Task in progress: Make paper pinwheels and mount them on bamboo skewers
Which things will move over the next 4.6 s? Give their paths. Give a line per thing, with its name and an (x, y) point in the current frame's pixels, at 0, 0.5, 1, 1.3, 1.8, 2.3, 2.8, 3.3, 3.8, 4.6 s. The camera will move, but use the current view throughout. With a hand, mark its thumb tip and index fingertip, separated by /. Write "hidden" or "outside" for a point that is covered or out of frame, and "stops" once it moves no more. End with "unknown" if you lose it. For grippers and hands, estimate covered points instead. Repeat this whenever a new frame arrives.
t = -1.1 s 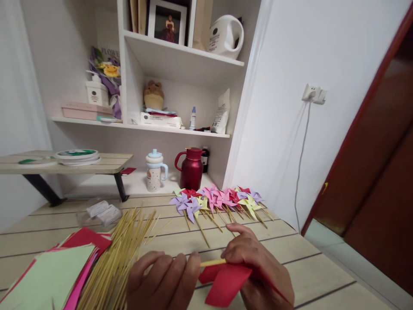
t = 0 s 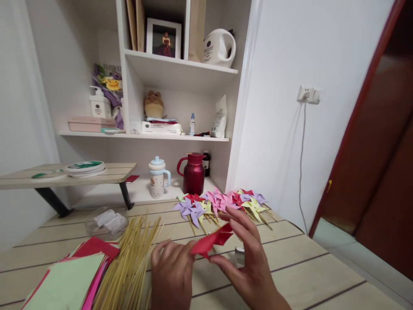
red paper pinwheel on a skewer: (210, 241) (186, 227) (174, 226) (176, 225) (182, 222) (176, 226) (174, 229) (173, 228) (179, 222) (184, 217)
left hand: (190, 253)/(200, 257) (190, 244)/(192, 248) (180, 239)/(182, 239) (182, 239)/(185, 240) (189, 243)/(187, 241) (182, 239)/(182, 246) (178, 238)/(181, 250) (171, 234)/(172, 237) (181, 239)/(178, 246) (182, 240)/(184, 248)
right hand: (217, 253)/(231, 223) (224, 231)/(226, 218) (181, 270)/(182, 270) (179, 280)/(182, 281) (185, 269)/(189, 278) (181, 279)/(186, 285) (179, 282)/(184, 290) (180, 282)/(184, 289) (183, 274)/(185, 282) (187, 266)/(188, 276)

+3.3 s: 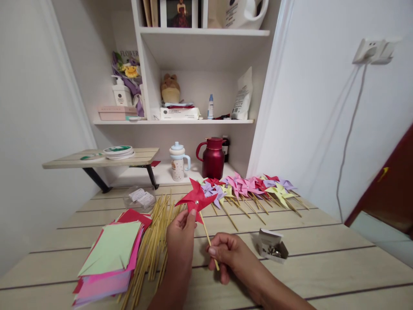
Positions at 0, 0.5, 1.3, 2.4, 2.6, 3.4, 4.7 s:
red paper pinwheel on a skewer: (197, 205) (202, 200) (207, 196) (202, 199) (212, 192) (203, 193) (202, 195)
left hand: (196, 210)/(196, 213) (205, 215)/(203, 221) (207, 215)/(208, 223) (200, 212)/(195, 210) (208, 213)/(204, 214) (211, 218)/(213, 223) (209, 218)/(213, 227)
right hand: (207, 249)/(211, 256) (210, 243)/(211, 251) (213, 237)/(214, 246) (210, 241)/(211, 251) (215, 231)/(215, 241) (211, 244)/(212, 245) (210, 240)/(214, 247)

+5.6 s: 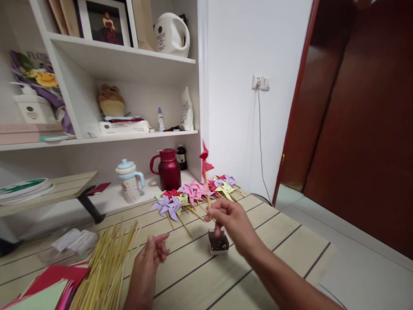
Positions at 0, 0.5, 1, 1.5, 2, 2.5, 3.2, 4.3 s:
red paper pinwheel on a skewer: (206, 165) (218, 186) (216, 192) (215, 193) (213, 195) (215, 200) (214, 200) (222, 217)
yellow paper pinwheel on a skewer: (225, 189) (225, 189) (225, 189) (225, 189) (225, 189) (225, 189) (225, 189) (228, 197)
left hand: (155, 236)/(167, 236) (162, 238)/(171, 239) (166, 238)/(173, 241) (166, 238)/(175, 242) (166, 238)/(174, 242) (170, 239)/(176, 243) (173, 239)/(178, 244) (174, 239)/(178, 244)
right hand: (208, 209)/(211, 214) (236, 213)/(236, 217) (237, 216)/(237, 219) (235, 215)/(236, 218) (239, 216)/(240, 219) (250, 220)/(253, 222) (233, 213)/(236, 211) (245, 205)/(247, 201)

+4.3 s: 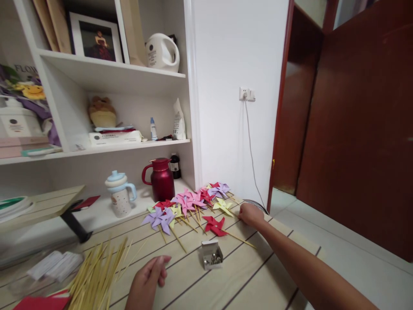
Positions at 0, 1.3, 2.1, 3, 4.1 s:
red paper pinwheel on a skewer: (216, 226) (216, 226) (214, 229) (203, 198) (203, 199)
yellow paper pinwheel on a skewer: (223, 206) (212, 193) stops
right hand: (239, 214)/(241, 209) (225, 198)/(230, 198) (246, 248)/(245, 248) (219, 215)/(218, 217) (220, 214)/(220, 217)

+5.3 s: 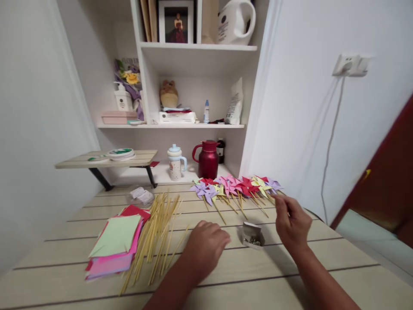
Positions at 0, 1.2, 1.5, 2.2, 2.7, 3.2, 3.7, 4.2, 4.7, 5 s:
light green paper square: (117, 235) (121, 234) (119, 236) (121, 234) (108, 225) (184, 195) (215, 202) (217, 213) (215, 219) (188, 198)
left hand: (229, 241)/(231, 244) (114, 255)/(121, 234) (113, 252)/(121, 236) (112, 257)/(124, 237) (104, 227)/(109, 229) (191, 202)/(196, 200) (195, 207)/(192, 195) (190, 203)/(207, 206) (209, 217)/(215, 216) (188, 202)/(188, 196)
right hand: (278, 202)/(273, 197) (227, 229)/(228, 235) (225, 231)/(227, 238) (223, 234)/(226, 241) (222, 232)/(223, 240) (213, 208)/(219, 184) (218, 205)/(222, 205) (220, 210)/(223, 210) (219, 211)/(219, 213) (213, 224)/(205, 219)

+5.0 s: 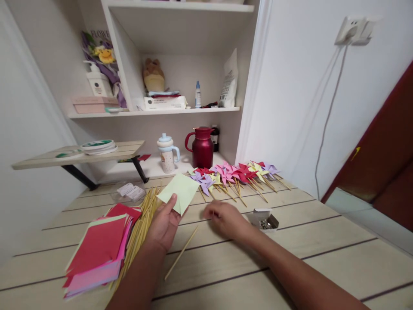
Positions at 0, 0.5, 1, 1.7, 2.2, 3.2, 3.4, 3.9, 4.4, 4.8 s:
light green paper square: (179, 193) (191, 199) (192, 201) (215, 191) (220, 193) (203, 194) (198, 200) (199, 200) (193, 202) (194, 201)
bamboo skewer: (182, 251) hidden hidden (164, 274) (162, 260) (157, 246) stops
left hand: (180, 196)/(180, 190) (192, 202)/(192, 194) (193, 205)/(194, 202) (182, 204)/(188, 203) (169, 209)/(176, 207) (179, 201)/(197, 199) (186, 201)/(192, 197) (189, 202)/(193, 198) (188, 203)/(190, 199) (190, 204)/(194, 199)
right hand: (210, 217)/(201, 212) (209, 213)/(203, 200) (210, 210)/(204, 205) (221, 194)/(220, 195) (224, 191)/(223, 192) (219, 199)/(215, 201) (215, 202)/(212, 205) (214, 206)/(206, 202) (208, 210)/(207, 215) (205, 215)/(203, 219)

